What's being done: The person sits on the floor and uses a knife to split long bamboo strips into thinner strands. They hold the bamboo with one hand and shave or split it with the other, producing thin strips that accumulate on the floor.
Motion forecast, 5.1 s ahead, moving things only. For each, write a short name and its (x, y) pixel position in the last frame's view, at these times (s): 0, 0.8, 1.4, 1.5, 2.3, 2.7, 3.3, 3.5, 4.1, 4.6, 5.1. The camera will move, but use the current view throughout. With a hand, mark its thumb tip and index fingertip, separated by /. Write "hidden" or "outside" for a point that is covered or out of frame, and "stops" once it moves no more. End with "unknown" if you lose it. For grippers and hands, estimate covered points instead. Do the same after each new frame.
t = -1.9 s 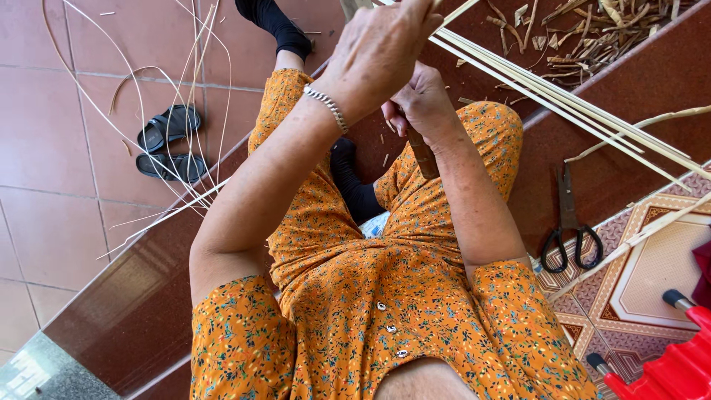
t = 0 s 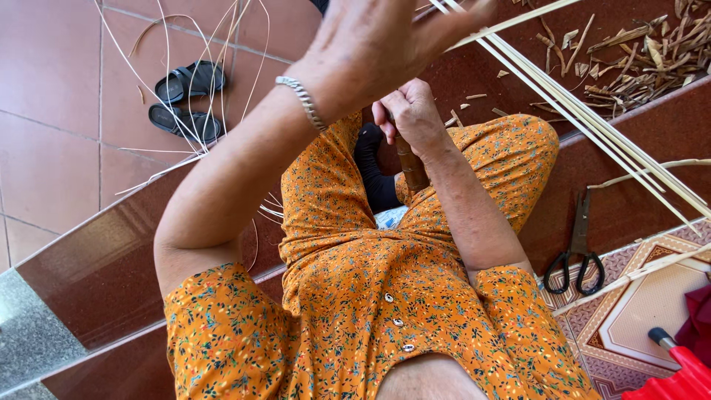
wooden-handled knife: (404, 150) (389, 146) (409, 72) (414, 68) (350, 167) (358, 85) (340, 119) (338, 125) (300, 129) (357, 178) (355, 100)
long bamboo strip: (467, 39) (449, 41) (363, 68) (358, 69) (379, 75) (325, 100) (319, 134) (317, 136) (372, 87) (342, 85) (309, 116)
left hand: (454, 35)/(439, 2) (430, 32)/(426, 21) (283, 5)/(284, 11) (227, 4)/(234, 10) (337, 35)/(326, 43) (274, 116)/(274, 114) (286, 153)/(284, 156) (285, 156)/(284, 156) (369, 105)/(361, 97) (321, 75)/(330, 83) (178, 104)/(214, 118)
right hand: (377, 91)/(376, 109) (374, 97)/(372, 106) (403, 71)/(397, 71) (410, 68)/(402, 67) (327, 113)/(323, 119) (357, 99)/(340, 85) (339, 135)/(324, 130) (336, 136)/(323, 134) (318, 148)/(314, 140) (322, 125)/(322, 132) (350, 101)/(347, 103)

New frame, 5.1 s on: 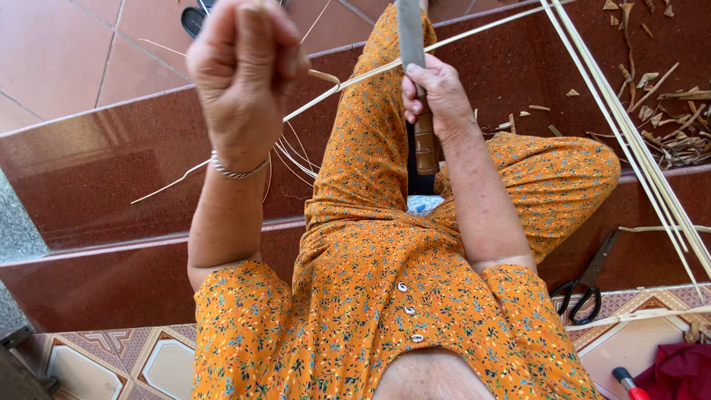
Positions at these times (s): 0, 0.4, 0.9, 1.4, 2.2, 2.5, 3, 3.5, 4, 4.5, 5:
wooden-handled knife: (414, 67) (411, 69) (340, 109) (369, 105) (350, 142) (284, 139) (70, 250) (280, 94) (356, 62) (351, 87) (346, 87)
long bamboo strip: (372, 73) (363, 77) (360, 80) (396, 75) (348, 141) (270, 144) (71, 222) (266, 98) (328, 80) (336, 95) (328, 97)
left hand: (250, 22)/(282, 51) (264, 12)/(293, 29) (478, 93)/(495, 56) (318, 105)/(303, 52) (296, 172)/(296, 165) (187, 214)/(189, 208) (159, 310)/(168, 306) (264, 172)/(274, 163) (298, 163)/(304, 161) (299, 170)/(301, 174) (294, 164)/(290, 160)
right hand: (409, 66)/(405, 68) (407, 72)/(396, 65) (340, 111)/(335, 114) (369, 108)/(357, 99) (344, 152)/(326, 144) (273, 151)/(267, 142) (67, 261)/(64, 263) (273, 95)/(259, 96) (339, 65)/(330, 67) (344, 90)/(341, 97) (339, 94)/(334, 98)

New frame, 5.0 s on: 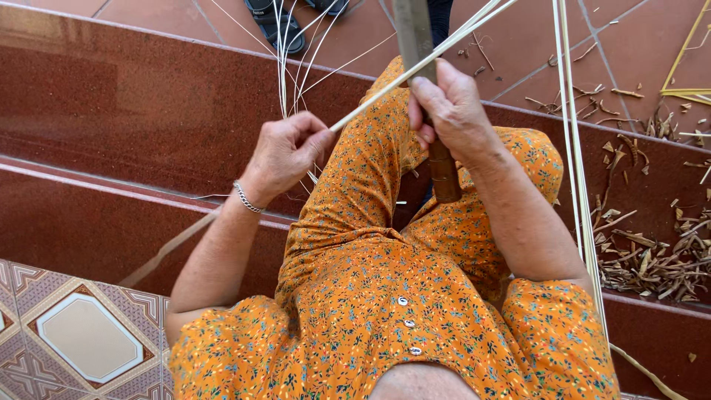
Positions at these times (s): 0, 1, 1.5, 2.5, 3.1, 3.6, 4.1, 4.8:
wooden-handled knife: (422, 78) (294, 308) (359, 284) (387, 84) (384, 30) (410, 8) (282, 107) (317, 52)
long bamboo strip: (400, 80) (329, 291) (206, 344) (339, 125) (299, 87) (307, 74) (304, 86) (301, 62)
left hand: (335, 134)/(331, 129) (247, 272)/(243, 258) (199, 332)/(199, 305) (227, 178)/(215, 184) (226, 145)/(219, 148) (242, 129)/(239, 135) (264, 121)/(258, 128) (251, 117)/(250, 119)
right hand: (414, 81)/(405, 83) (310, 272)/(312, 262) (293, 357)/(265, 345) (383, 82)/(366, 81) (369, 5)/(372, 16) outside (275, 112)/(272, 112) (306, 49)/(313, 61)

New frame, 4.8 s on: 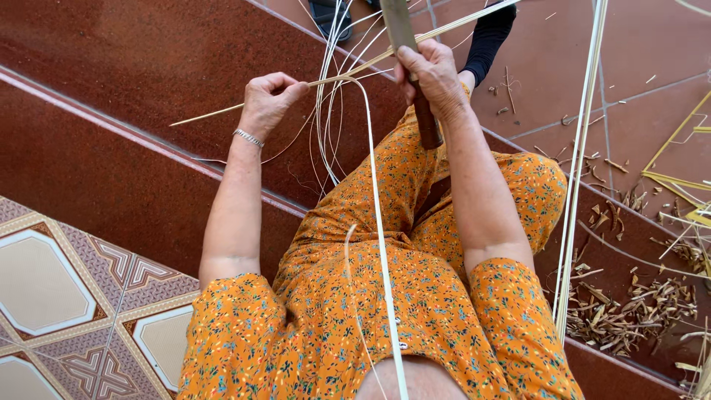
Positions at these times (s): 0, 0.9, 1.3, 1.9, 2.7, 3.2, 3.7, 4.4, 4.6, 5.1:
wooden-handled knife: (408, 53) (368, 92) (367, 103) (337, 102) (304, 146) (314, 162) (325, 182) (527, 87) (536, 97) (537, 92)
long bamboo strip: (383, 56) (379, 70) (386, 76) (412, 65) (405, 54) hidden hidden (329, 26) (330, 25) (290, 95)
thin split bamboo strand: hidden hidden hidden hidden hidden hidden hidden (372, 3) outside (272, 34)
left hand: (307, 87)/(303, 89) (331, 93)/(332, 105) (339, 92)/(325, 66) (412, 62)/(402, 71) outside unknown
right hand: (400, 46)/(399, 60) (361, 89)/(354, 86) (359, 101)/(352, 97) (335, 115)/(333, 114) (306, 169)/(312, 161) (304, 198)/(303, 188) (327, 185)/(333, 188) (530, 77)/(508, 77) (583, 74)/(541, 60) (572, 75)/(539, 66)

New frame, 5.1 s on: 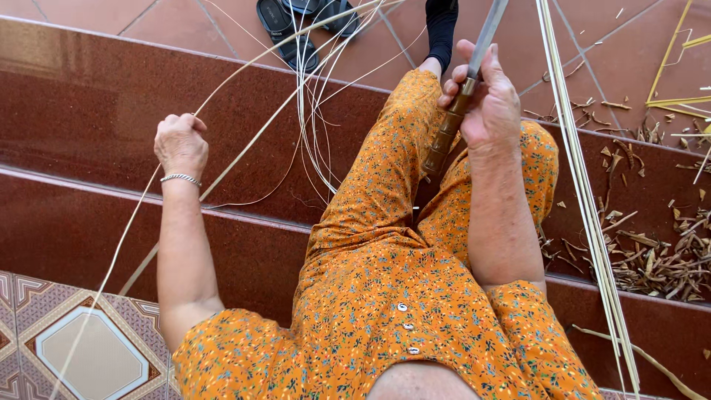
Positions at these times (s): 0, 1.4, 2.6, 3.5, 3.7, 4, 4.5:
wooden-handled knife: (471, 76) (395, 106) (376, 166) (375, 160) (369, 162) (374, 154) (398, 141)
long bamboo strip: (250, 144) (345, 137) (347, 168) (357, 134) (356, 130) (358, 140) (366, 144)
left hand: (195, 121)/(201, 122) (261, 239)/(257, 216) (312, 151)/(318, 165) (359, 196)/(354, 191) (337, 168)/(333, 155) (335, 177)/(338, 163) (329, 191)/(331, 175)
right hand: (500, 47)/(464, 47) (394, 95)/(385, 84) (373, 162)/(356, 145) (370, 158)/(357, 131) (363, 160)/(351, 130) (366, 153)/(354, 128) (393, 134)/(392, 122)

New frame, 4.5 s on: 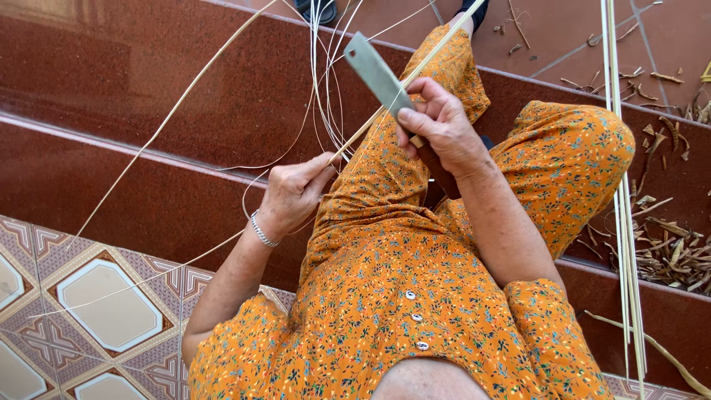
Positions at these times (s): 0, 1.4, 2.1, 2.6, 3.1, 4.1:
wooden-handled knife: (407, 117) (433, 89) (384, 135) (427, 94) (466, 67) (526, 69)
long bamboo strip: (372, 120) (375, 103) (378, 106) (378, 105) (389, 92) (454, 89)
left hand: (333, 170)/(336, 153) (294, 167)/(296, 155) (350, 139)/(351, 130) (312, 158)/(318, 153) (287, 165)/(297, 165) (333, 154)/(346, 151)
right hand: (401, 109)/(400, 95) (431, 82)/(431, 62) (375, 136)/(372, 120) (427, 94)/(418, 71) (467, 64)/(462, 34) (529, 73)/(522, 57)

